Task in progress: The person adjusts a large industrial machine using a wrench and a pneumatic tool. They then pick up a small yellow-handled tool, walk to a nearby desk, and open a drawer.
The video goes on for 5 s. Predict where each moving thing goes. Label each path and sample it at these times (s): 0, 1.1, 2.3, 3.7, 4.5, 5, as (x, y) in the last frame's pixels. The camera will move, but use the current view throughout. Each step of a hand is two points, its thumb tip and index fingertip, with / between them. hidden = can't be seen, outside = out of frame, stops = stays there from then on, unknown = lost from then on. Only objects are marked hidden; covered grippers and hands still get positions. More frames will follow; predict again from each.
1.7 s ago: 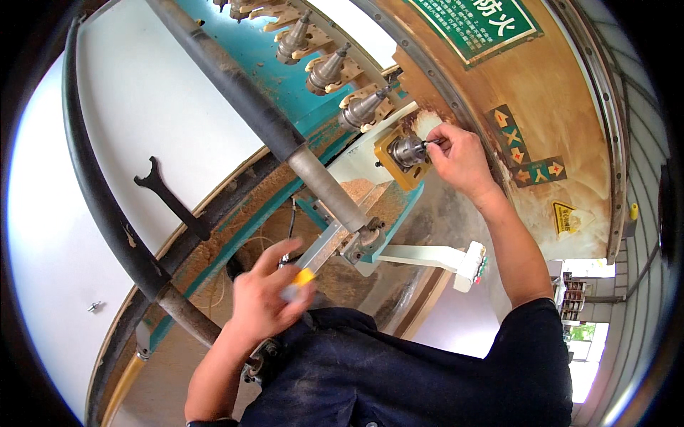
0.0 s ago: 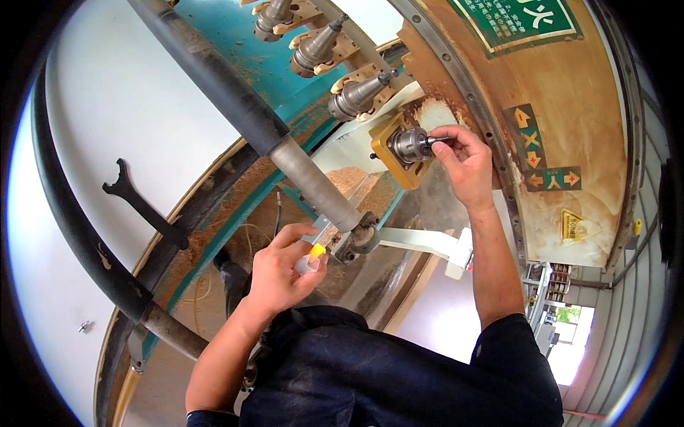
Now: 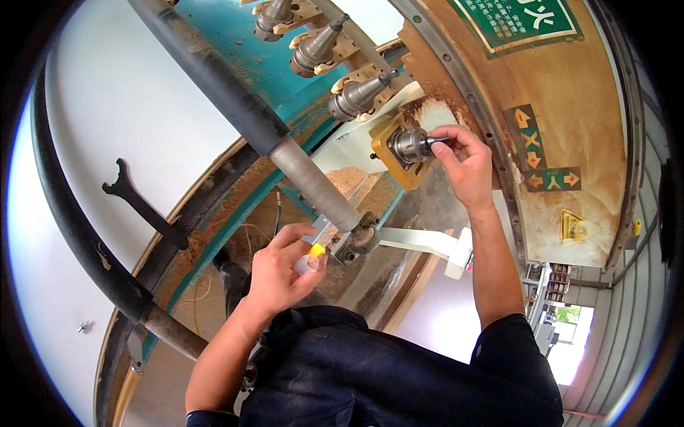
clear plastic bit case tube: (306, 264) (299, 258) (340, 191) (421, 129) (412, 114) (414, 116)
slim steel router bit: (437, 140) (434, 143) (431, 140) (432, 144) (417, 135) (414, 136)
left hand: (318, 261)/(313, 256) (314, 255)/(306, 250) (368, 201)/(361, 185) (418, 135)/(426, 124) (416, 129)/(414, 118) (421, 131)/(419, 120)
right hand: (435, 147)/(433, 137) (433, 146)/(434, 135) (431, 142)/(431, 136) (430, 149)/(427, 135) (421, 146)/(419, 133) (403, 154)/(426, 119)

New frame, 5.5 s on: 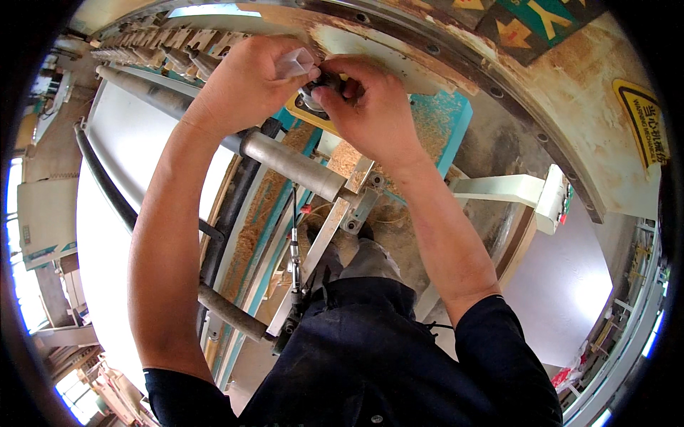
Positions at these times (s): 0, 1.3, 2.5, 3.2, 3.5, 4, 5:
clear plastic bit case tube: (295, 64) (303, 64) (285, 71) (283, 71) (279, 72) (280, 71) (272, 73)
left hand: (315, 73)/(313, 61) (312, 76)/(317, 55) (305, 80)/(309, 70) (308, 81)/(309, 68) (304, 79)/(306, 69) stops
right hand: (322, 94)/(323, 72) (329, 75)/(326, 65) (398, 134)/(402, 116) (321, 106)/(338, 58) (329, 105)/(339, 50) (314, 109)/(328, 45) (308, 111)/(324, 42)

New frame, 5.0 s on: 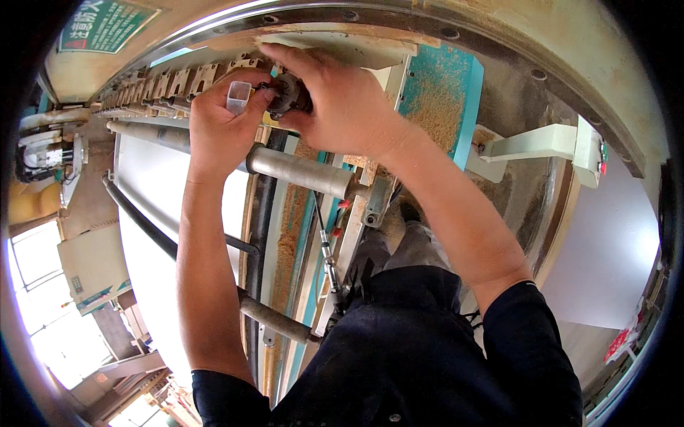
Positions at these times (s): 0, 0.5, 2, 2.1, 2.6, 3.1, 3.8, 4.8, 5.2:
clear plastic bit case tube: (238, 96) (229, 99) (256, 95) (257, 95) (249, 99) (290, 268) hidden (300, 331) (302, 364)
round steel collet nut: (282, 94) (281, 93) (288, 92) (286, 95) (282, 94) (291, 91) (298, 87) stops
left hand: (267, 92)/(268, 80) (260, 95)/(264, 84) (275, 95)/(276, 82) (276, 96)/(276, 82) (263, 97)/(261, 78) (305, 261)/(305, 253) (293, 331)/(286, 324) (294, 327)/(299, 309) (306, 364)/(295, 353)
right hand: (286, 119)/(271, 50) (284, 119)/(270, 52) (288, 119)/(280, 51) (286, 119)/(275, 54) (294, 116)/(270, 54) (301, 113)/(290, 61) (314, 105)/(292, 52) (310, 230)/(295, 210) (251, 341)/(239, 336)

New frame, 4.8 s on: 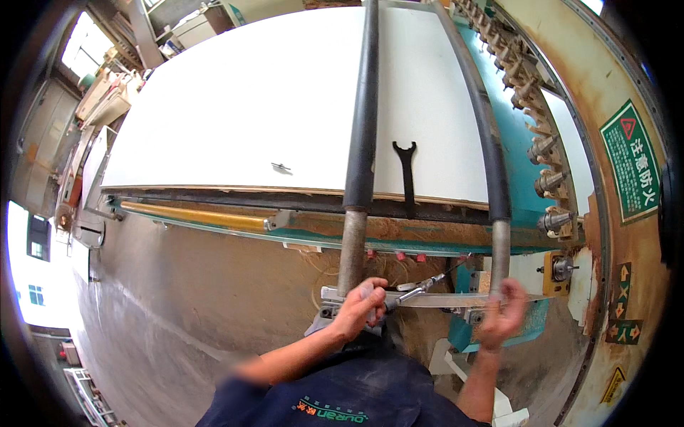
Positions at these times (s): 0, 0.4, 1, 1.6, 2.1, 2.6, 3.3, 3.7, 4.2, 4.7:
clear plastic bit case tube: (366, 291) (291, 288) (149, 284) (107, 278) (84, 286) (75, 270) (63, 241) (64, 219) (71, 183) (85, 141)
yellow bit case cap: hidden (298, 290) (153, 280) (109, 271) (84, 280) (72, 257) (62, 234) (66, 212) (71, 174) (84, 134)
steel router bit with black collar: (281, 168) (281, 168) (256, 163) (98, 257) (79, 271) (69, 252) (60, 235) (64, 213) (68, 177) (82, 135)
left hand: (381, 290)/(385, 282) (301, 296)/(303, 276) (154, 277)/(155, 270) (109, 272)/(110, 269) (83, 280)/(85, 277) (75, 264)/(77, 264) (63, 236)/(64, 234) (65, 214)/(66, 213) (72, 181)/(72, 179) (85, 141)/(86, 138)
right hand: (500, 298)/(512, 285) (329, 235)/(330, 218) (263, 170)/(267, 166) (105, 258)/(102, 256) (83, 273)/(82, 273) (72, 253)/(73, 256) (62, 231)/(63, 236) (65, 211)/(66, 214) (71, 176)/(71, 175) (84, 136)/(85, 133)

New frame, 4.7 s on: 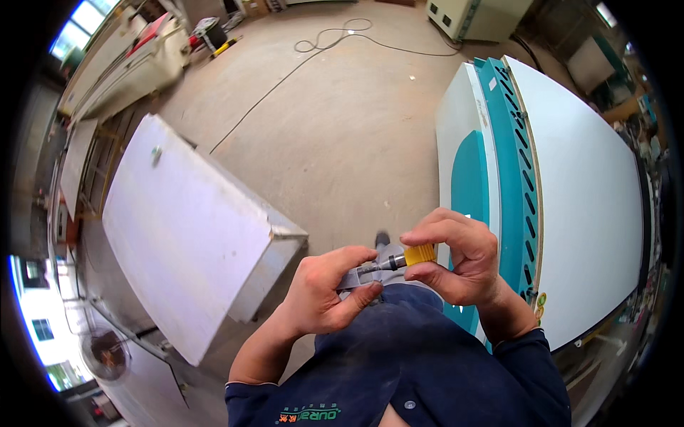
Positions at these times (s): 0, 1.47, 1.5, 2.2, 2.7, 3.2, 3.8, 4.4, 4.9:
clear plastic bit case tube: (351, 279) outside outside outside outside outside stops
yellow bit case cap: (419, 254) outside outside outside outside stops
steel router bit with black collar: (386, 265) outside outside outside outside stops
left hand: (377, 286)/(372, 260) outside outside outside outside outside outside stops
right hand: (407, 270)/(406, 241) outside outside outside outside stops

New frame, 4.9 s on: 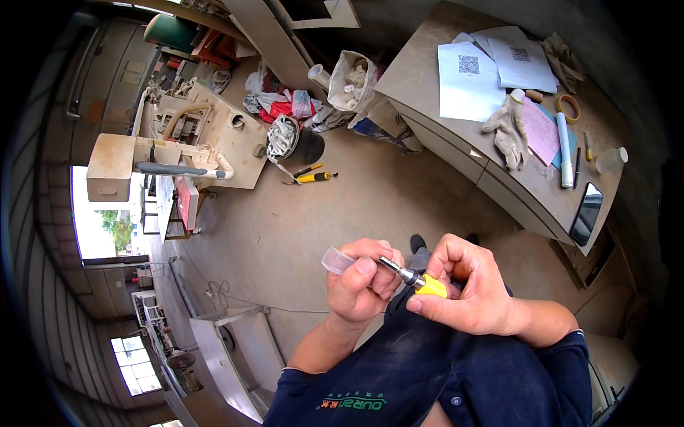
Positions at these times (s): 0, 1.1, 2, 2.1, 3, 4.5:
clear plastic bit case tube: (339, 262) (364, 232) (452, 195) (453, 181) (406, 210) hidden
yellow bit case cap: (432, 287) (376, 219) hidden hidden hidden hidden
white cabinet drawer: (438, 131) (438, 131) (438, 131) (430, 132) (411, 173) hidden
left hand: (361, 267)/(389, 255) (376, 234)/(371, 222) (344, 280)/(339, 270) (335, 281)/(330, 274) (342, 260)/(339, 256) (233, 393)/(230, 392)
right hand: (411, 306)/(437, 285) (356, 236)/(345, 212) (459, 180)/(462, 175) (461, 168)/(465, 163) (404, 190)/(402, 189) (360, 215)/(361, 209)

